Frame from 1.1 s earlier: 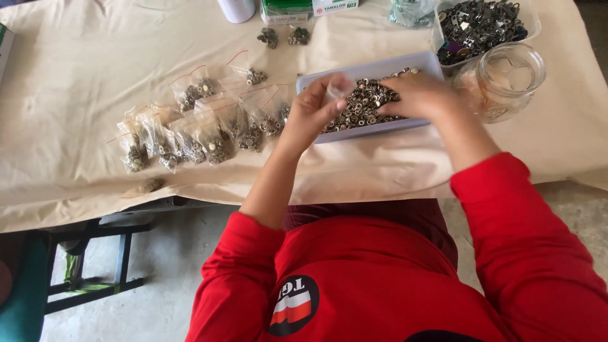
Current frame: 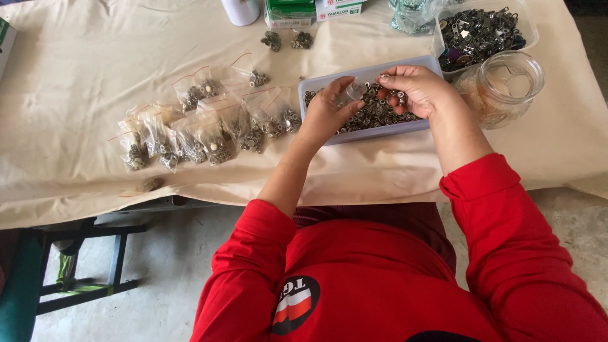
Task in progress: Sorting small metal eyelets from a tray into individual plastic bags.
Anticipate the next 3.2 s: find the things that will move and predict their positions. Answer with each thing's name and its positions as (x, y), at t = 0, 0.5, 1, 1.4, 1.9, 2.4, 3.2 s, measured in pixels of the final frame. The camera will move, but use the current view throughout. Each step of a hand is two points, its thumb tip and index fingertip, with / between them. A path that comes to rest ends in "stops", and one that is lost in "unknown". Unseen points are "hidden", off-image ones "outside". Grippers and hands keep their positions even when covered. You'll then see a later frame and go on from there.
handful of metal eyelets: (397, 95) (378, 82) (374, 82) (376, 78) (396, 81) (392, 81) (388, 87)
right hand: (380, 80)/(379, 79) (367, 84)/(366, 83) (365, 83)/(361, 81) (366, 79)/(363, 76) (381, 58)/(378, 66) (385, 68)/(379, 64) (374, 67)/(369, 72)

